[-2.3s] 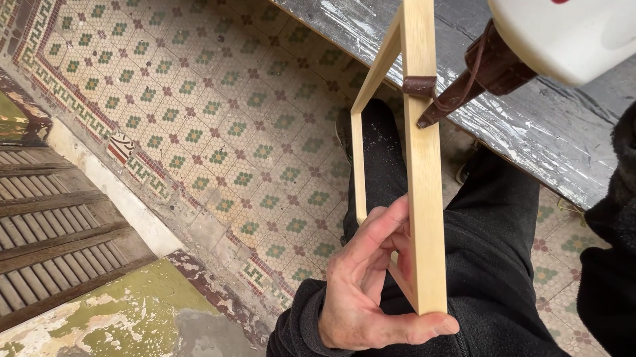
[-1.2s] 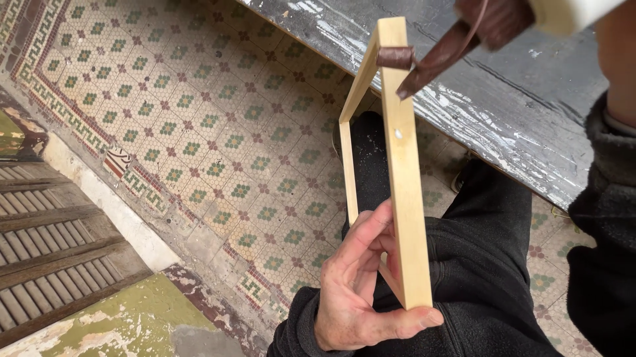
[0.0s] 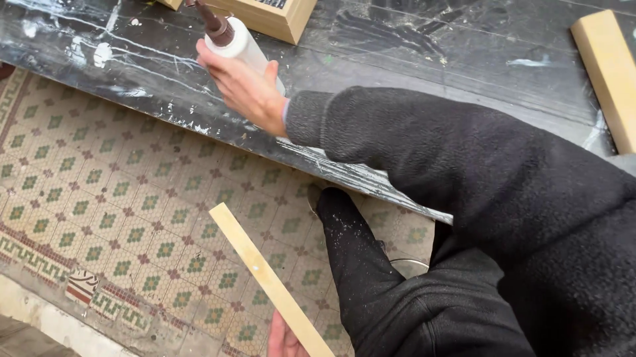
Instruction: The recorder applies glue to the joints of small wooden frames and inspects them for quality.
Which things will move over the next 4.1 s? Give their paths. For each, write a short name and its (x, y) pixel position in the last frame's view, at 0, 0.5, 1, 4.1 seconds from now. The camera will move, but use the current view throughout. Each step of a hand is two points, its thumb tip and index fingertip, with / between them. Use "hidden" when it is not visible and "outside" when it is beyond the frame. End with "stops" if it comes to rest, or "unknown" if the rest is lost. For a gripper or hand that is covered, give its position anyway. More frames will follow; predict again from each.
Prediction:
small light wooden frame: (270, 283) (278, 267) (288, 255) (299, 221)
white glue bottle with brown nozzle: (241, 56) (244, 70) stops
left hand: (275, 320)/(287, 300) (313, 334)/(283, 292) (321, 322)/(295, 280) (337, 307)/(303, 249)
right hand: (271, 50)/(235, 52) (361, 41)/(333, 41) (415, 45)/(385, 52) unknown

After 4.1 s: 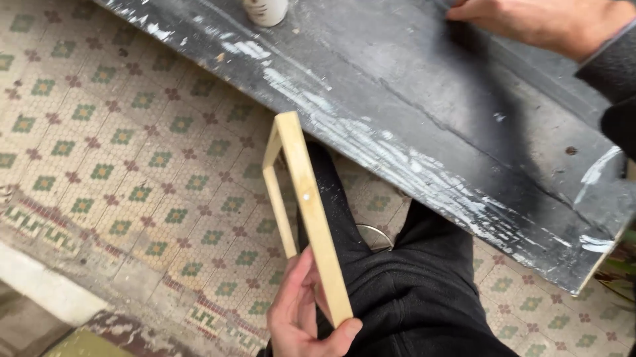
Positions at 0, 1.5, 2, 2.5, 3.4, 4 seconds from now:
small light wooden frame: (306, 213) (353, 328) (350, 330) (356, 335) (361, 330) (367, 333)
left hand: (352, 324)/(308, 246) outside outside outside outside outside

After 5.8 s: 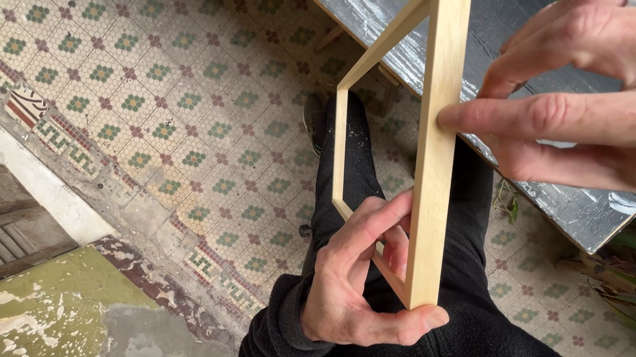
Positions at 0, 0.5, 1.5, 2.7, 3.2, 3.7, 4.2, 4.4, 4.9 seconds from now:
small light wooden frame: (405, 141) (411, 141) (414, 143) (410, 140) (415, 140) (415, 143) (416, 142) (418, 143) (413, 146)
left hand: (435, 325)/(415, 187) (437, 328)/(417, 191) (440, 326)/(420, 194) (438, 323)/(419, 195) (442, 324)/(423, 196) (442, 328)/(421, 201) (444, 326)/(426, 202) (445, 327)/(429, 201) (421, 321)/(401, 195)
right hand: (492, 133)/(454, 123) (499, 135)/(456, 127) (504, 135)/(464, 131) (488, 144)/(462, 130) (492, 154)/(468, 139) (496, 155)/(468, 140) (494, 161)/(469, 137) (503, 155)/(482, 147) (533, 128)/(501, 122)

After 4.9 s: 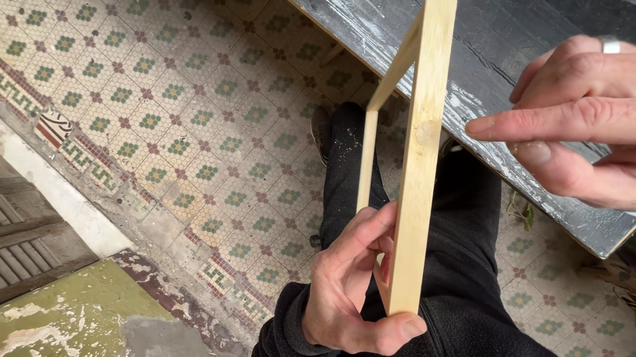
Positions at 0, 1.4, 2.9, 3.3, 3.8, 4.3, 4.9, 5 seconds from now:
small light wooden frame: (405, 154) (382, 153) (275, 108) outside outside outside outside outside
left hand: (413, 326)/(396, 201) (455, 323)/(413, 218) (355, 221)/(314, 170) (387, 154)/(393, 97) outside outside (199, 47)/outside (229, 77)/(260, 2)
right hand: (525, 133)/(489, 128) (477, 163)/(450, 137) (416, 133)/(420, 96) (367, 173)/(352, 158) (358, 170)/(347, 162) (359, 155)/(351, 145) (289, 150)/(280, 81) (277, 136)/(267, 56)

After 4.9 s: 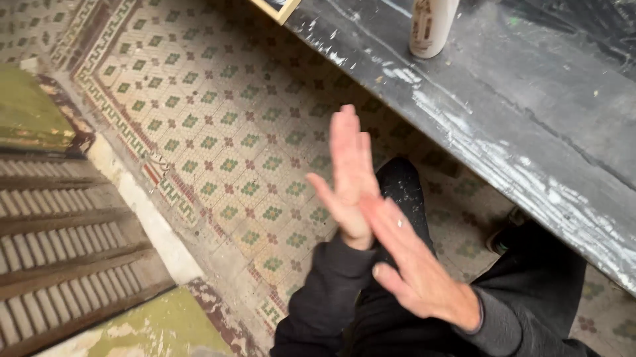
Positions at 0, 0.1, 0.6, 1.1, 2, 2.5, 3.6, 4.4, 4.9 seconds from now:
left hand: (301, 168)/(326, 107) (322, 190)/(348, 126) (411, 272)/(397, 188) (351, 264)/(388, 176) (453, 198)/(447, 146) outside (578, 351)/outside (599, 346)/(610, 346) (541, 286)/(597, 263)
right hand: (370, 256)/(363, 192) (362, 248)/(356, 180) (426, 334)/(416, 237) outside/(410, 277) (491, 322)/(475, 281) outside/(613, 308) (564, 332)/(554, 278) (566, 325)/(577, 289) outside/(548, 323)

